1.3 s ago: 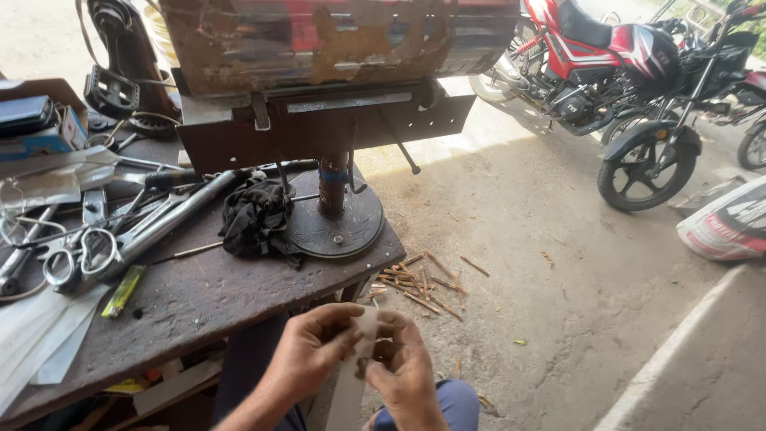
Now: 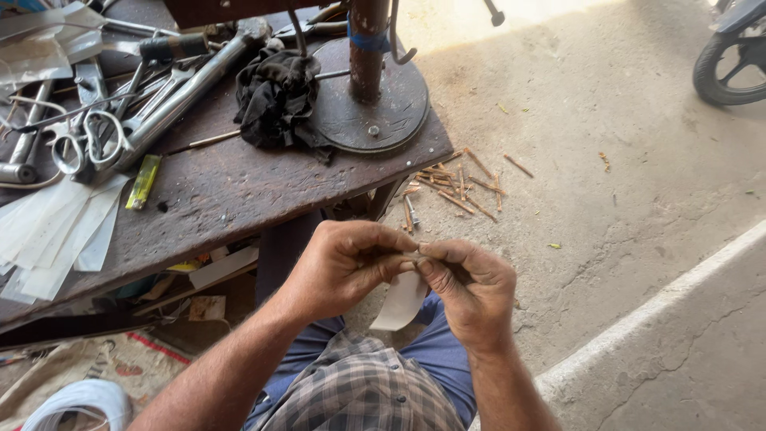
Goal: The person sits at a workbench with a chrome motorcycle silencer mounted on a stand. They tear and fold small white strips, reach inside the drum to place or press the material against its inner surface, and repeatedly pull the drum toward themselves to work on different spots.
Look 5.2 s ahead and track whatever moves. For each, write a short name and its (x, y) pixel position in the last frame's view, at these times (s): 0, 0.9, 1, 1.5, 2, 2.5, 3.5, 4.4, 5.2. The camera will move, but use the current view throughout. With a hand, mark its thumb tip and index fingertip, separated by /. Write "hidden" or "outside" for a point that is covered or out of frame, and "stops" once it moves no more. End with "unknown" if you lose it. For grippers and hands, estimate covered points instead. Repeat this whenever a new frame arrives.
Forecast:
translucent white strip: (400, 297) (392, 285) (393, 282) (375, 294) (381, 299) (382, 277) (383, 242) (388, 281) (387, 288)
left hand: (407, 266)/(413, 251) (389, 271)/(387, 263) (390, 263)/(385, 259) (368, 272)/(372, 273) (388, 273)/(383, 266) (383, 248)/(375, 250) (371, 229)/(366, 193) (383, 261)/(388, 254) (389, 264)/(393, 250)
right hand: (427, 265)/(425, 251) (408, 273)/(412, 262) (405, 272)/(410, 263) (399, 288)/(400, 274) (400, 273)/(399, 261) (422, 239)/(420, 236) (387, 262)/(400, 242) (400, 256)/(395, 246) (399, 258)/(398, 248)

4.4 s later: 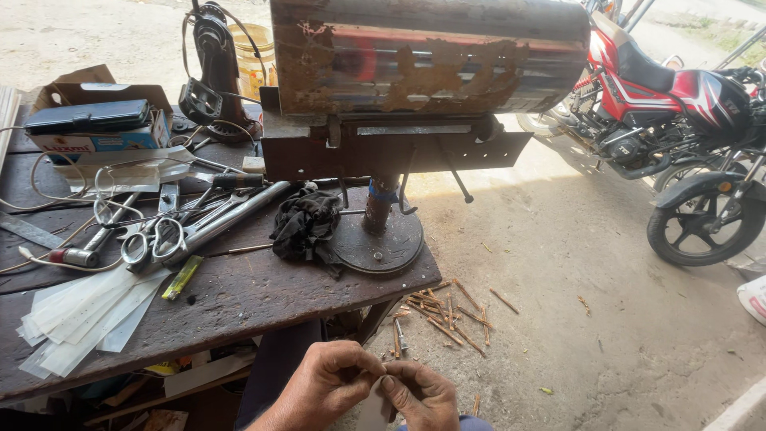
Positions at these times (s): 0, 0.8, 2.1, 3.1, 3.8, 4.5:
translucent white strip: (375, 407) (374, 414) (368, 363) (367, 418) (386, 377) hidden
left hand: (373, 383)/(379, 376) (379, 386)/(384, 372) (362, 365)/(361, 364) (372, 393)/(368, 390) (379, 366)/(379, 368) (398, 346)/(399, 346)
right hand: (389, 381)/(384, 371) (388, 384)/(388, 373) (398, 371)/(398, 370) (381, 394)/(381, 385) (402, 372)/(395, 359) (397, 383)/(413, 345)

